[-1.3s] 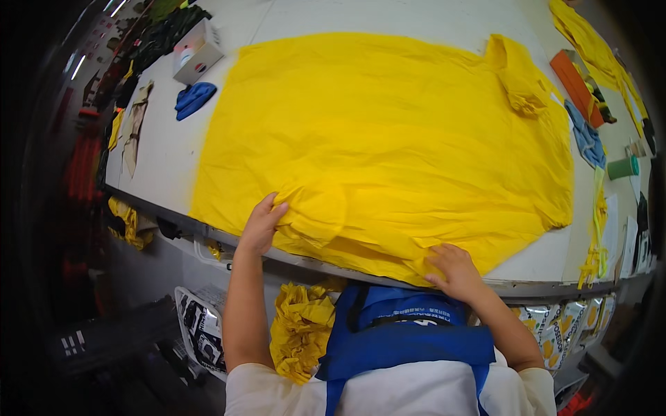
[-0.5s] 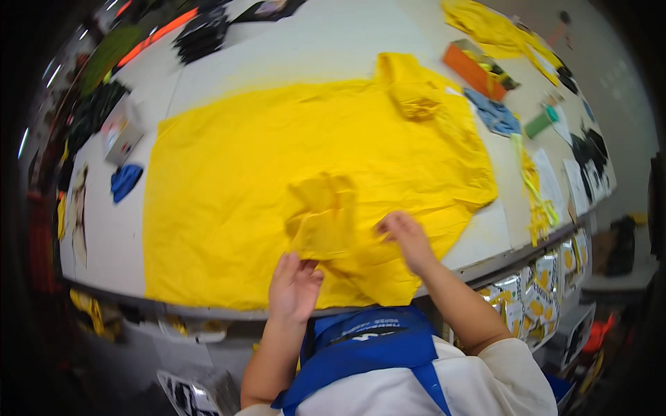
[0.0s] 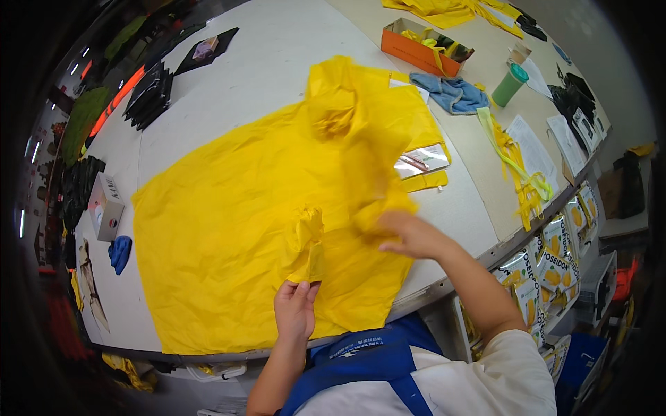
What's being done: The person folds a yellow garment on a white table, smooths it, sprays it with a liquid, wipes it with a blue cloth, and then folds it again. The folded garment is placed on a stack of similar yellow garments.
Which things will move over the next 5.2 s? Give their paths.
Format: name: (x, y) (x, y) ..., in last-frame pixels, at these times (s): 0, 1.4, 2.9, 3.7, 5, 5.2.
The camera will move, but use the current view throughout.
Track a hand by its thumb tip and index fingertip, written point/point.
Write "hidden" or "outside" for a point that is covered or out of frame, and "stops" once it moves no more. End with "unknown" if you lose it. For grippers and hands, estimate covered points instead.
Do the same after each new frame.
yellow raincoat: (281, 224) (239, 257) (256, 245) (237, 257) (215, 271) (215, 268)
small red thread snips: (413, 162) (357, 281) (449, 205) (449, 220) stops
left hand: (304, 281)/(304, 276) (315, 295)/(308, 273) (314, 296)/(310, 278) (323, 296)/(320, 292) (261, 332)/(243, 312) (248, 325)/(244, 313)
right hand: (386, 240)/(382, 225) (354, 290)/(350, 273) (452, 207)/(465, 193) (332, 297)/(328, 291) (297, 314)/(298, 305) (294, 325)/(285, 317)

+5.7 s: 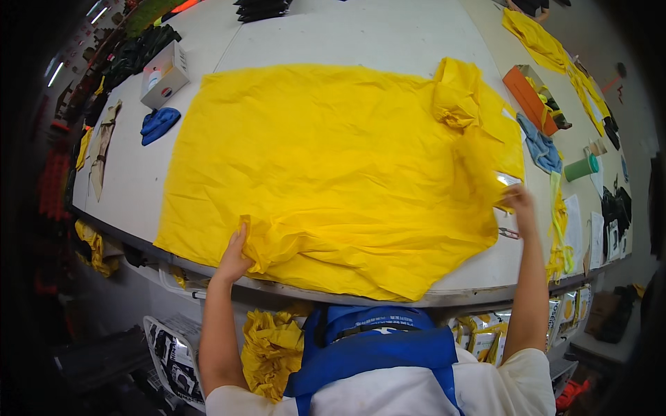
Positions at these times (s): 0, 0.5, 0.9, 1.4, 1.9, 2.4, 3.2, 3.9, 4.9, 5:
yellow raincoat: (333, 177) (336, 177) (319, 182) (318, 179) (313, 183) (301, 187) (343, 179) (345, 179) (347, 182) (350, 181)
left hand: (250, 261)/(245, 223) (244, 256)/(247, 219) (266, 215)/(259, 216) (241, 231)/(236, 240) (194, 248)/(192, 249) (169, 193)/(166, 197) (389, 265)/(399, 262) (363, 259)/(365, 248) (360, 243)/(357, 213) (359, 249)/(359, 218)
right hand: (507, 199)/(505, 193) (382, 276)/(387, 247) (387, 285)/(390, 255) (438, 224)/(453, 206) (437, 293)/(426, 283) (482, 222)/(487, 215) (442, 183)/(448, 176) (442, 182)/(448, 175) (443, 184)/(452, 171) (465, 160)/(487, 147)

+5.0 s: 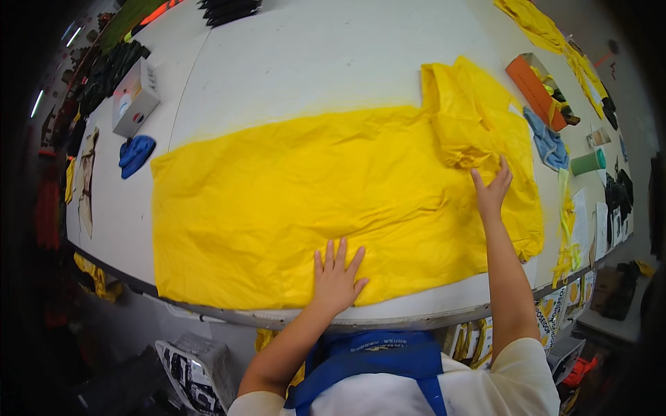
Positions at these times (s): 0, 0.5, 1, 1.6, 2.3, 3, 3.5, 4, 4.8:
yellow raincoat: (349, 208) (375, 191) (367, 199) (370, 196) (310, 190) (327, 201) (309, 206) (307, 190) (331, 192)
left hand: (365, 280)/(362, 249) (323, 146)/(319, 109) (315, 152)/(312, 130) (407, 122)/(412, 111) (324, 259)/(327, 238) (349, 249)/(349, 234) (308, 221)/(294, 198) (320, 203)/(320, 192) (260, 182)/(259, 174)
right hand: (472, 172)/(495, 156) (439, 174)/(434, 160) (474, 220)/(473, 208) (472, 197)/(470, 188) (334, 218)/(332, 180) (367, 246)/(371, 222) (368, 223)/(376, 213) (363, 203)/(359, 175) (383, 141)/(394, 111)

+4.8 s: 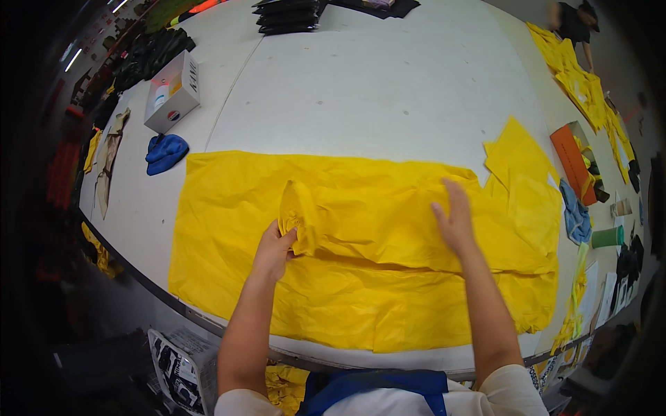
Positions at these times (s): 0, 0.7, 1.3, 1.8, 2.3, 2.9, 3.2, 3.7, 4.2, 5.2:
yellow raincoat: (369, 250) (335, 253) (330, 251) (335, 251) (337, 251) (336, 256) (335, 291) (386, 300) (354, 300) (319, 283)
left hand: (299, 227)/(298, 216) (299, 217)/(298, 200) (256, 198)/(261, 200) (261, 209)/(261, 211) (281, 165)/(277, 153) (277, 173)/(278, 162) (242, 300)/(237, 304) (316, 321)/(306, 293) (324, 323)/(314, 296) (177, 253)/(161, 243)
right hand: (430, 208)/(446, 179) (477, 191)/(471, 179) (491, 179)/(487, 177) (482, 180)/(481, 174) (481, 176)/(480, 171) (490, 185)/(488, 178) (492, 323)/(500, 324) (516, 292)/(520, 276) (528, 280)/(529, 253) (421, 316)/(431, 291)

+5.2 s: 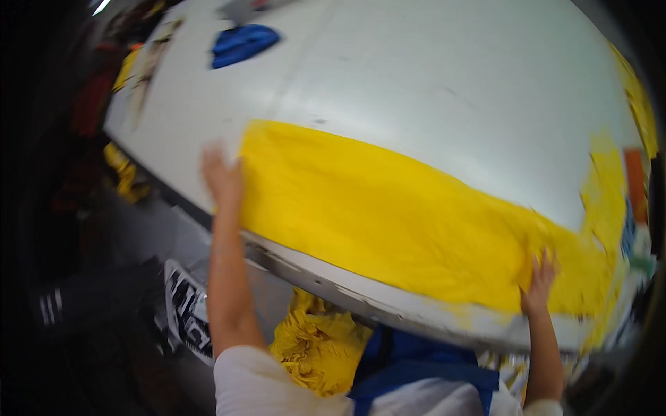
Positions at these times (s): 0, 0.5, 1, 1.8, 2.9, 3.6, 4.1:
yellow raincoat: (416, 224) (457, 230) (522, 239) (549, 266) (535, 275) (527, 272) (522, 267)
left hand: (238, 161)/(217, 146) (297, 219)/(297, 212) (631, 281)/(631, 263) (527, 284)/(536, 253) (544, 221)/(536, 219) (526, 255)/(531, 215) (504, 247)/(499, 208)
right hand: (520, 280)/(534, 255) (468, 297)/(497, 263) (466, 289)/(480, 266) (593, 287)/(609, 269) (590, 268)/(603, 256) (577, 272)/(589, 256) (632, 212)/(638, 207)

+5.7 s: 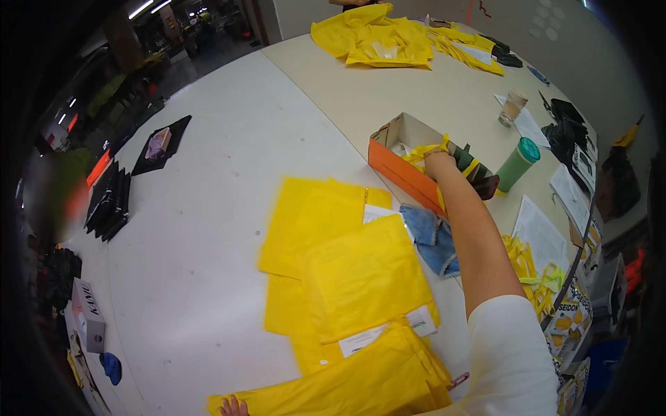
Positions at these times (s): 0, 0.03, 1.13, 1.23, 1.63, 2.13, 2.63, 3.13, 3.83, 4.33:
small clear spray bottle: hidden hidden hidden (444, 149) (444, 147) outside outside outside outside (253, 413)
left hand: outside/(240, 399) outside/(240, 400) outside/(247, 401) outside/(248, 401) (270, 415)/(250, 400) outside/(268, 408) outside outside outside outside
right hand: (429, 174)/(431, 162) (429, 173)/(431, 161) (451, 162)/(438, 138) (454, 157)/(443, 136) (437, 158)/(436, 131) outside/(336, 403) outside outside outside/(241, 411) outside/(239, 405)

